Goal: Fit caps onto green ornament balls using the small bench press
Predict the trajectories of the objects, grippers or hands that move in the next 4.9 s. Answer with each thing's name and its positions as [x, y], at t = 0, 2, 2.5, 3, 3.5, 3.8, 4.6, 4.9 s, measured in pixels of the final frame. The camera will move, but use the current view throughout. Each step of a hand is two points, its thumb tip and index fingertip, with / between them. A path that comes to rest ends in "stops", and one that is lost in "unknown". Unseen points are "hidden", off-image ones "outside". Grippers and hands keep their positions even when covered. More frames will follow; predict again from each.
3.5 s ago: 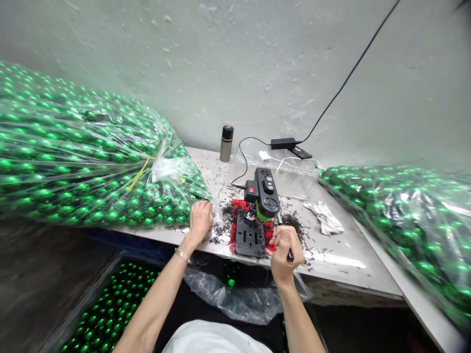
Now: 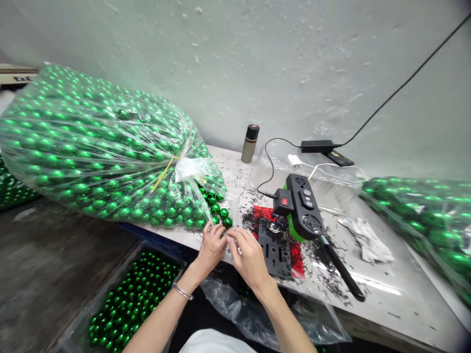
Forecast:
black bench press lever: [342, 270] [342, 270] [342, 270] [342, 270] [341, 271] [355, 274] [318, 280] [328, 285]
green ornament ball: hidden [224, 212] [266, 261] [269, 243] [274, 245] stops
left hand: [225, 237]/[232, 233] [229, 215]/[228, 205] [263, 256]/[263, 247] [271, 246]/[267, 235] [274, 250]/[273, 239] stops
right hand: [230, 238]/[224, 236] [304, 325]/[297, 311] [271, 283]/[268, 259] [311, 294]/[301, 279] [324, 289]/[320, 271] [322, 286]/[346, 267] [306, 278]/[295, 280] [315, 273]/[304, 282]

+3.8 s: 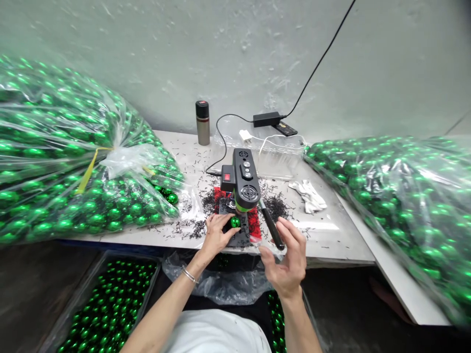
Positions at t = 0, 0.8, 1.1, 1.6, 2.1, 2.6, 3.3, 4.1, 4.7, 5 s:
black bench press lever: [273, 229] [257, 242] [259, 245] [266, 242] [266, 243] [266, 244] [266, 242] [256, 240] [273, 239] [265, 242]
green ornament ball: [235, 223] [236, 222] [236, 222] [222, 280] hidden hidden hidden hidden hidden hidden
green ornament ball: hidden hidden hidden hidden [181, 195] [219, 220] [235, 223] [235, 223] [233, 238] [226, 272]
left hand: [238, 226]/[235, 216] [238, 228]/[236, 217] [238, 226]/[236, 216] [212, 240]/[211, 227] [190, 198]/[186, 193] [217, 215]/[219, 212] [235, 226]/[234, 217] [236, 227]/[235, 217] [234, 244]/[233, 230] [226, 281]/[227, 262]
right hand: [262, 246]/[277, 225] [255, 242]/[248, 246] [259, 236]/[252, 246] [262, 223]/[257, 241] [260, 225]/[254, 240] [260, 227]/[253, 240] [259, 231]/[252, 243] [256, 241]/[249, 246] [264, 218]/[260, 236] [263, 223]/[257, 238]

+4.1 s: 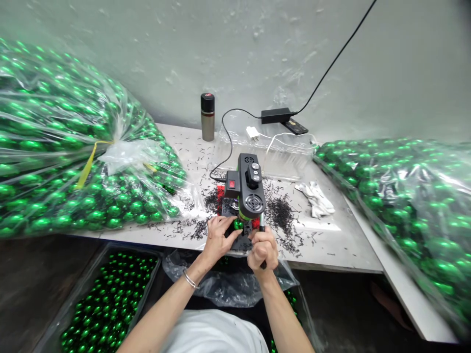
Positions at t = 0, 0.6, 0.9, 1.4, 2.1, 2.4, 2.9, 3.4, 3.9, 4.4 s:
black bench press lever: [263, 251] [281, 240] [277, 245] [275, 245] [275, 247] [273, 248] [271, 251] [262, 252] [257, 251] [278, 241]
green ornament ball: [238, 225] [235, 241] [226, 273] hidden hidden hidden hidden hidden hidden hidden
green ornament ball: hidden hidden hidden hidden [198, 206] [226, 228] [236, 224] [238, 224] [237, 225] [228, 259]
left hand: [239, 229]/[238, 218] [236, 247]/[236, 233] [226, 282]/[228, 264] [175, 189]/[178, 186] [195, 206]/[199, 194] [226, 227]/[227, 218] [237, 228]/[236, 218] [239, 228]/[238, 219] [240, 227]/[238, 219] [231, 262]/[229, 241]
right hand: [261, 249]/[253, 252] [272, 228]/[266, 246] [270, 232]/[263, 248] [269, 233]/[261, 248] [267, 236]/[261, 253] [267, 236]/[259, 253] [266, 237]/[257, 251] [260, 246]/[251, 253] [254, 247]/[248, 251] [273, 230]/[264, 247]

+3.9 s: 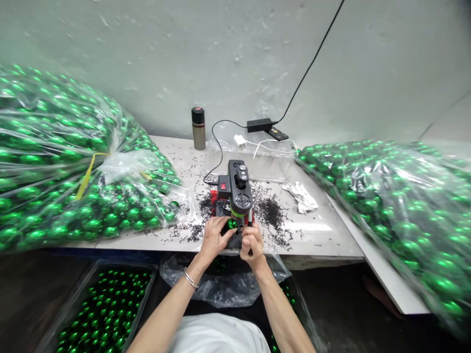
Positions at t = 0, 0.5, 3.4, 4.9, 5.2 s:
black bench press lever: [251, 245] [268, 232] [275, 224] [263, 244] [258, 246]
green ornament ball: [232, 225] [225, 256] hidden hidden hidden
green ornament ball: hidden hidden [182, 204] [231, 221] [232, 221]
left hand: [234, 226]/[232, 218] [228, 258]/[224, 239] [186, 203]/[189, 196] [236, 227]/[233, 218] [237, 228]/[233, 219]
right hand: [247, 238]/[243, 244] [261, 218]/[254, 235] [268, 287]/[262, 278] [256, 236]/[250, 242] [254, 242]/[247, 246]

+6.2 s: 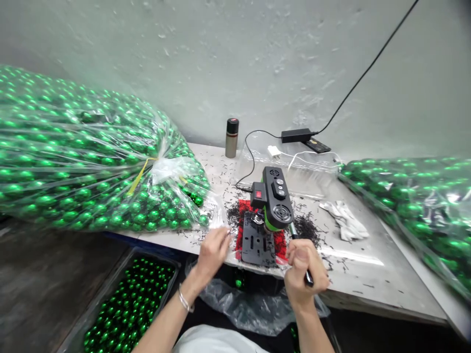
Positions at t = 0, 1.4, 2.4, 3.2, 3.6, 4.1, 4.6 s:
black bench press lever: [305, 268] [307, 263] [307, 268] [284, 267] [312, 258] [306, 263] [304, 264]
green ornament ball: hidden [255, 235] [260, 238] [261, 238] [257, 252] hidden hidden
left hand: [230, 236]/[233, 229] [258, 232]/[253, 228] [261, 242]/[259, 233] [262, 242]/[260, 234] [260, 262]/[258, 248] [204, 200]/[207, 199] [215, 203]/[215, 198]
right hand: [297, 250]/[291, 268] [302, 243]/[293, 260] [300, 247]/[292, 265] [282, 261]/[275, 267] [305, 241]/[295, 258] [301, 246]/[292, 263] [299, 248]/[292, 267]

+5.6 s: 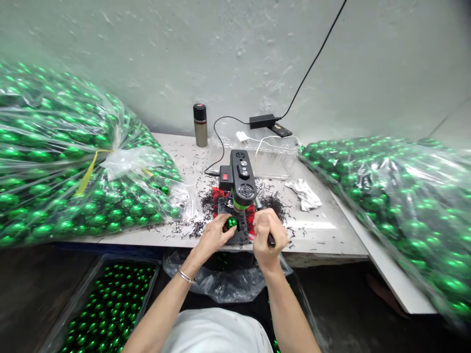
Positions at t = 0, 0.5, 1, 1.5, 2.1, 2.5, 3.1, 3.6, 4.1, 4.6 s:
black bench press lever: [269, 233] [268, 235] [258, 241] [266, 240] [267, 233] [266, 234] [266, 236] stops
green ornament ball: hidden hidden hidden hidden hidden hidden [200, 212] [223, 220] [232, 220] [234, 220]
green ornament ball: hidden hidden hidden hidden hidden hidden [193, 231] [215, 240] hidden hidden
left hand: [233, 226]/[234, 217] [237, 223]/[235, 216] [237, 223]/[234, 217] [238, 223]/[235, 215] [172, 192]/[176, 189] [179, 191]/[178, 186] [198, 205]/[201, 209] [228, 221]/[226, 216] [232, 225]/[233, 215] [236, 224]/[234, 214]
right hand: [261, 217]/[255, 234] [261, 221]/[256, 238] [255, 238]/[248, 243] [261, 225]/[253, 235] [262, 217]/[256, 234] [260, 219]/[254, 235] [260, 220]/[253, 236] [260, 221]/[253, 236] [259, 222]/[253, 237] [258, 225]/[253, 240]

